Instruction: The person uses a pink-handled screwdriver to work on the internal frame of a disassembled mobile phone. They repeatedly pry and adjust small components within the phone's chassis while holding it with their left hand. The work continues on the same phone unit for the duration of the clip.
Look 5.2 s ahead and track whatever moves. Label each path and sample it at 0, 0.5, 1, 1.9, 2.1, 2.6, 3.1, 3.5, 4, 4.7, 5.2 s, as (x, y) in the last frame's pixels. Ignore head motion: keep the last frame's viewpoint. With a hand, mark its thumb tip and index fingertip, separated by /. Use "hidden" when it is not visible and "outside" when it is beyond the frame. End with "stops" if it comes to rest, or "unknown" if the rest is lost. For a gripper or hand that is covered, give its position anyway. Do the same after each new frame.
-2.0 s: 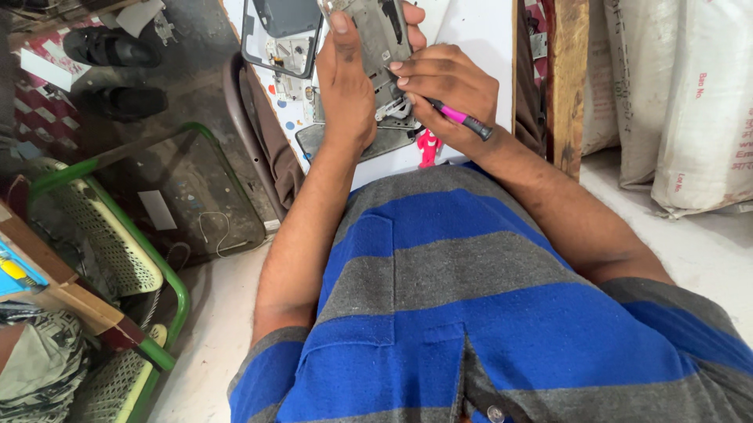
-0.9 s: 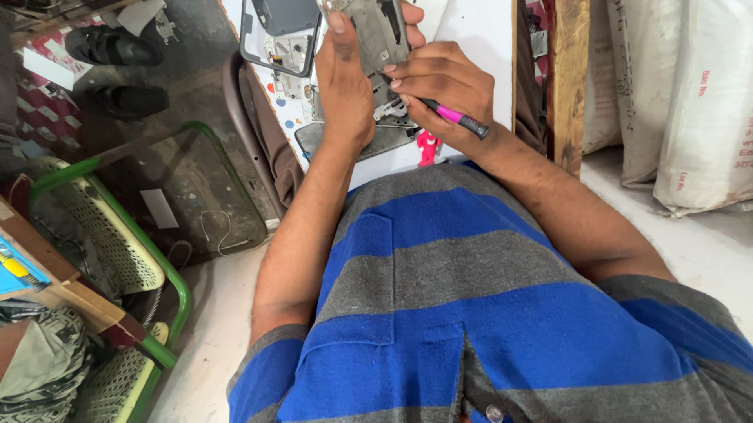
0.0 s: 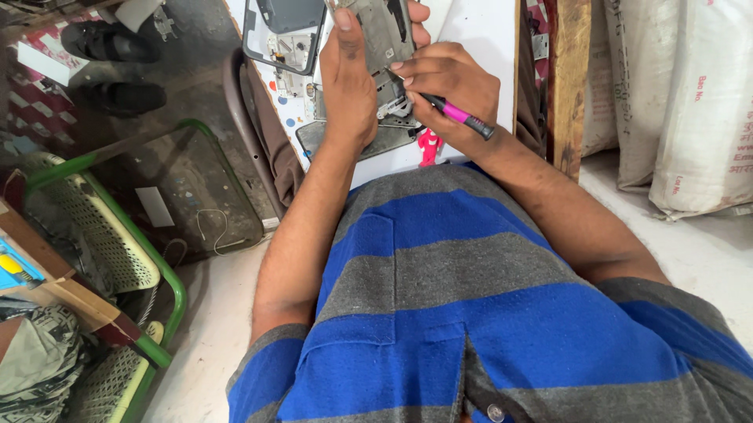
pink-handled screwdriver: (445, 107) (445, 116) (447, 111) (448, 111) (448, 109) (447, 110) (449, 109) (456, 107) (447, 122) (455, 113) (456, 111)
right hand: (409, 88)/(413, 83) (407, 94)/(411, 91) (408, 92)/(412, 84) (408, 91)/(412, 88) (409, 89)/(413, 84) (408, 91)/(412, 86) (409, 92)/(411, 87) (414, 94)/(418, 87) (410, 103)/(416, 98) (421, 86)/(430, 80) (414, 112)/(421, 73)

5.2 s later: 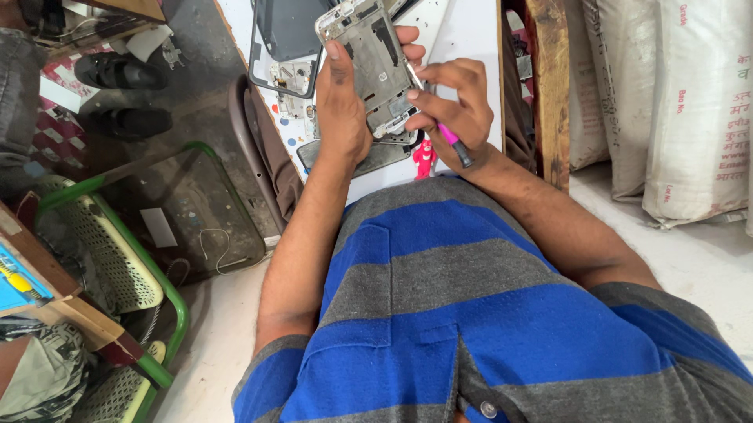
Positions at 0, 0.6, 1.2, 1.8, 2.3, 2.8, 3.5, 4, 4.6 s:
pink-handled screwdriver: (444, 127) (447, 85) (479, 81) (565, 41) (540, 38) (542, 67) (503, 80) (450, 110) (459, 88)
left hand: (325, 48)/(391, 34) (330, 45)/(395, 31) (336, 49)/(399, 36) (320, 50)/(391, 33) (310, 47)/(381, 29) (295, 44)/(374, 36) (294, 46)/(374, 38) (294, 43)/(377, 39) (300, 44)/(375, 37)
right hand: (404, 129)/(409, 93) (414, 79)/(412, 77) (439, 64)/(447, 69) (545, 12)/(547, 7) (522, 17)/(523, 11) (531, 40)/(536, 15) (487, 86)/(470, 68) (430, 108)/(429, 96) (457, 100)/(439, 66)

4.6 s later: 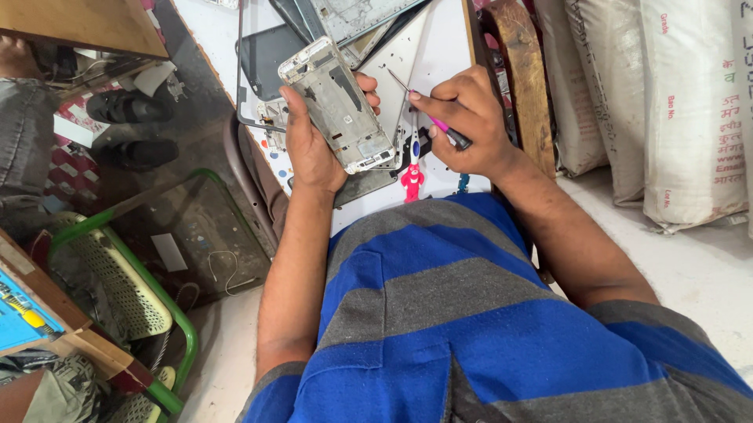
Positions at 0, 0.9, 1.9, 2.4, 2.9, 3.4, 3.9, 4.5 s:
pink-handled screwdriver: (434, 116) (457, 82) (457, 78) (472, 58) (479, 60) (487, 49) (468, 52) (505, 61)
right hand: (435, 126)/(412, 98) (449, 92)/(445, 59) (453, 95)/(445, 71) (467, 73)/(467, 42) (474, 71)/(474, 40) (476, 72)/(490, 28) (460, 71)/(468, 33) (498, 77)/(507, 43)

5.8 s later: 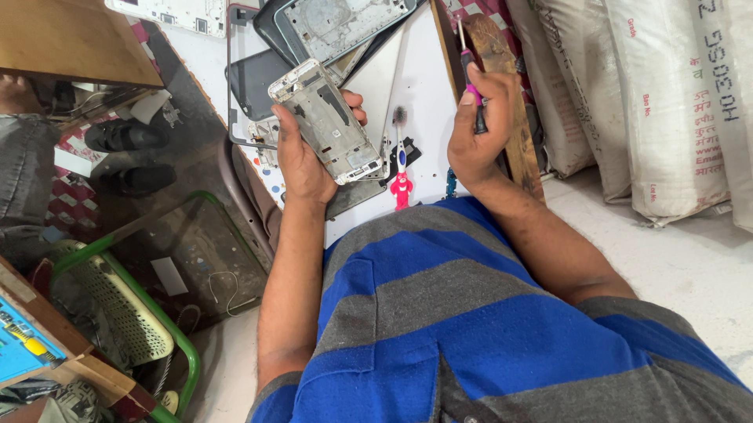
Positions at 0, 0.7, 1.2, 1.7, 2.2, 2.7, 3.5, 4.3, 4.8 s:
silver phone chassis: (326, 122) (327, 121) (322, 122) (326, 125) (327, 125) (329, 126) (331, 131) (328, 139) (334, 136)
pink-handled screwdriver: (471, 80) (466, 80) (472, 90) (478, 92) (483, 102) (472, 95) (403, 143) (368, 164) (377, 165)
left hand: (272, 107)/(338, 93) (272, 109)/(343, 90) (266, 109)/(336, 78) (268, 115)/(340, 72) (269, 116)/(344, 72) (273, 119)/(345, 77) (278, 121)/(353, 90) (286, 126)/(321, 66) (292, 115)/(331, 75)
right hand: (467, 95)/(468, 72) (467, 86)/(466, 65) (462, 94)/(472, 82) (464, 92)/(470, 84) (471, 86)/(475, 85) (461, 76)/(457, 70) (383, 132)/(379, 121) (344, 158)/(341, 148) (354, 151)/(351, 145)

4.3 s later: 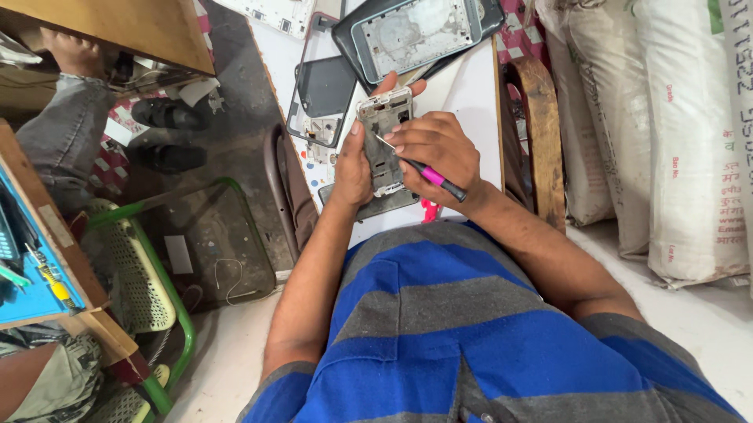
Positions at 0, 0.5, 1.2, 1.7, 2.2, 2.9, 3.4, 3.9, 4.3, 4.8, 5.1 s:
silver phone chassis: (387, 141) (392, 139) (390, 139) (394, 131) (392, 133) (395, 132) (393, 137) (392, 138) (398, 139) stops
pink-handled screwdriver: (422, 169) (428, 173) (430, 168) (428, 163) (424, 160) (430, 165) (433, 164) (439, 160) (443, 161) (449, 156) (448, 152)
left hand: (356, 122)/(392, 75) (361, 114)/(398, 85) (363, 108)/(401, 72) (366, 102)/(400, 72) (362, 104)/(399, 69) (359, 112)/(399, 73) (355, 113)/(391, 104) (353, 119)/(389, 110) (355, 119)/(393, 103) (384, 133)/(381, 108) (372, 131)/(373, 109)
right hand: (400, 160)/(402, 150) (407, 157)/(409, 149) (407, 154)/(406, 147) (406, 146)/(407, 136) (404, 144)/(405, 136) (404, 146)/(408, 143) (409, 149)/(412, 145) (411, 147)/(417, 143) (416, 151)/(422, 143) (424, 140)/(427, 133) (424, 139)/(430, 129)

